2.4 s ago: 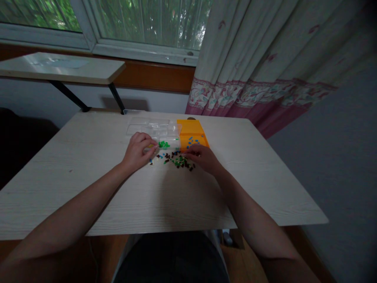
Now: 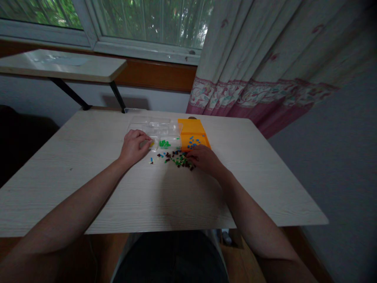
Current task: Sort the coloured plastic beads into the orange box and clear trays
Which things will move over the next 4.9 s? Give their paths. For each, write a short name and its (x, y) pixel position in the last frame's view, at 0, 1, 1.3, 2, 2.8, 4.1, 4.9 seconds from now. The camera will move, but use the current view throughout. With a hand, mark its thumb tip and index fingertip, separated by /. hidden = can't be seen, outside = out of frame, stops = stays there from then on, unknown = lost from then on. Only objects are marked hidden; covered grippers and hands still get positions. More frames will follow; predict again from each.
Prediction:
left hand: (151, 142)/(151, 141) (172, 164)/(175, 156) (170, 162)/(173, 158) (145, 134)/(145, 139) (146, 136)/(148, 136) (163, 152)/(164, 150) (148, 137)/(147, 138)
right hand: (189, 159)/(186, 158) (175, 161)/(174, 162) (175, 160)/(172, 162) (188, 158)/(188, 159) (187, 158)/(186, 159) (183, 150)/(180, 151) (187, 149)/(188, 153)

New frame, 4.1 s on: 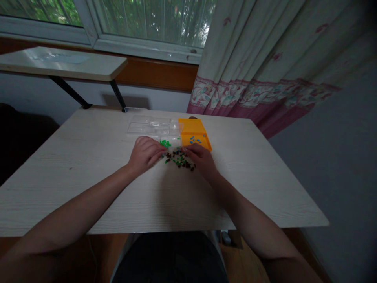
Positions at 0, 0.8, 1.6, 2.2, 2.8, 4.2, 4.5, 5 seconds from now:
green plastic bead: hidden hidden hidden hidden (174, 158) (163, 144) (163, 144) hidden
left hand: (164, 152)/(164, 150) (148, 137)/(148, 138) (148, 137)/(150, 136) (154, 144)/(157, 139) (174, 163)/(172, 161) (163, 146)/(162, 145) (162, 146)/(163, 143) (162, 152)/(164, 148)
right hand: (184, 150)/(181, 151) (187, 149)/(188, 153) (183, 160)/(183, 158) (183, 160)/(182, 158) (175, 159)/(177, 159) (179, 154)/(178, 154) (178, 155)/(178, 153) (185, 149)/(185, 150)

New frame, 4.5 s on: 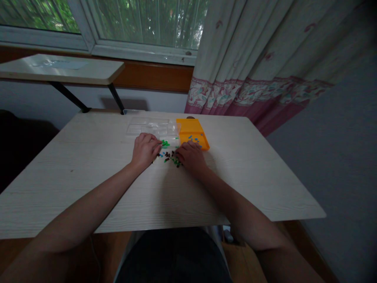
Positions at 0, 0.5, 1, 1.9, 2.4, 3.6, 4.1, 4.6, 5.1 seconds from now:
blue plastic bead: hidden (182, 147) (197, 141) hidden hidden hidden hidden hidden hidden
left hand: (161, 146)/(162, 143) (161, 151)/(163, 148) (161, 156)/(162, 155) (161, 159)/(163, 156) (163, 157)/(162, 156) (170, 152)/(168, 156) (161, 155)/(162, 154) (163, 160)/(163, 155) (162, 160)/(162, 156)
right hand: (177, 154)/(177, 152) (184, 148)/(183, 149) (197, 141)/(198, 143) (195, 141)/(195, 145) (194, 141)/(195, 146) (173, 156)/(170, 155) (183, 145)/(182, 144) (180, 142)/(180, 139) (180, 143)/(179, 139)

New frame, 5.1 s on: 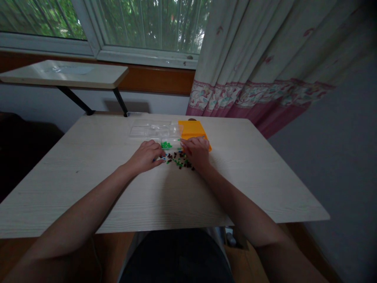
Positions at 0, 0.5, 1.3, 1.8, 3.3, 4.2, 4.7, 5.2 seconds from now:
left hand: (164, 161)/(164, 157) (166, 158)/(164, 158) (170, 154)/(169, 156) (163, 152)/(163, 152) (168, 166)/(166, 160) (168, 155)/(166, 154) (163, 147)/(165, 145) (164, 159)/(162, 155)
right hand: (182, 145)/(181, 140) (180, 149)/(178, 144) (173, 157)/(171, 156) (192, 143)/(190, 143) (194, 142)/(193, 145) (193, 142)/(192, 145) (188, 144)/(187, 146) (189, 144)/(188, 146)

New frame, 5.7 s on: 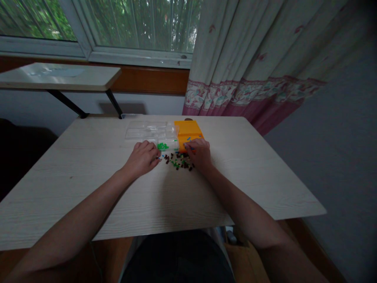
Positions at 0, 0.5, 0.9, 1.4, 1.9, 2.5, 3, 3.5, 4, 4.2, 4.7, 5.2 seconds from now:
left hand: (160, 160)/(159, 156) (163, 159)/(160, 159) (164, 154)/(162, 156) (168, 154)/(166, 150) (168, 154)/(168, 151) (159, 151)/(161, 149) (163, 159)/(165, 154) (163, 159)/(162, 157) (162, 158)/(161, 158) (162, 156)/(161, 156) (163, 162)/(161, 162) (163, 160)/(161, 160)
right hand: (186, 144)/(185, 146) (185, 144)/(184, 147) (181, 148)/(180, 148) (171, 157)/(169, 154) (170, 159)/(169, 158) (192, 142)/(191, 144) (189, 143)/(188, 146) (187, 144)/(187, 146) (185, 146)/(184, 147) (182, 149)/(181, 150) stops

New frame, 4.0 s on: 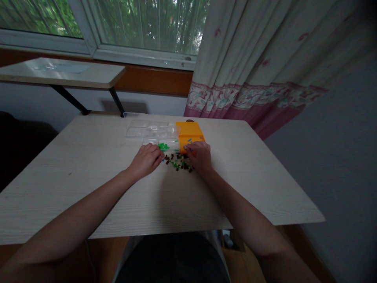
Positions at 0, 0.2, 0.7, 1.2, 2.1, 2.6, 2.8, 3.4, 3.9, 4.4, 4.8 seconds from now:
light blue plastic bead: hidden (162, 162) hidden hidden (168, 158) (186, 146) hidden hidden hidden hidden hidden
light blue plastic bead: hidden hidden hidden hidden hidden hidden hidden (150, 162) (150, 162) (158, 159) (163, 157)
left hand: (163, 158)/(162, 158) (162, 156)/(161, 157) (163, 162)/(161, 162) (163, 160)/(161, 160) (168, 159)/(166, 160) (163, 152)/(164, 152) (162, 151)/(164, 151) (156, 150)/(157, 151) (149, 160)/(152, 160) (164, 158)/(163, 159) (163, 157)/(163, 158)
right hand: (186, 147)/(185, 149) (183, 150)/(182, 151) (182, 151)/(181, 151) (182, 151)/(181, 151) (172, 161)/(167, 160) (187, 146)/(185, 146) (196, 141)/(194, 140) (196, 142)/(193, 140) (193, 144)/(191, 142) (192, 145)/(190, 143) (185, 151)/(181, 148)

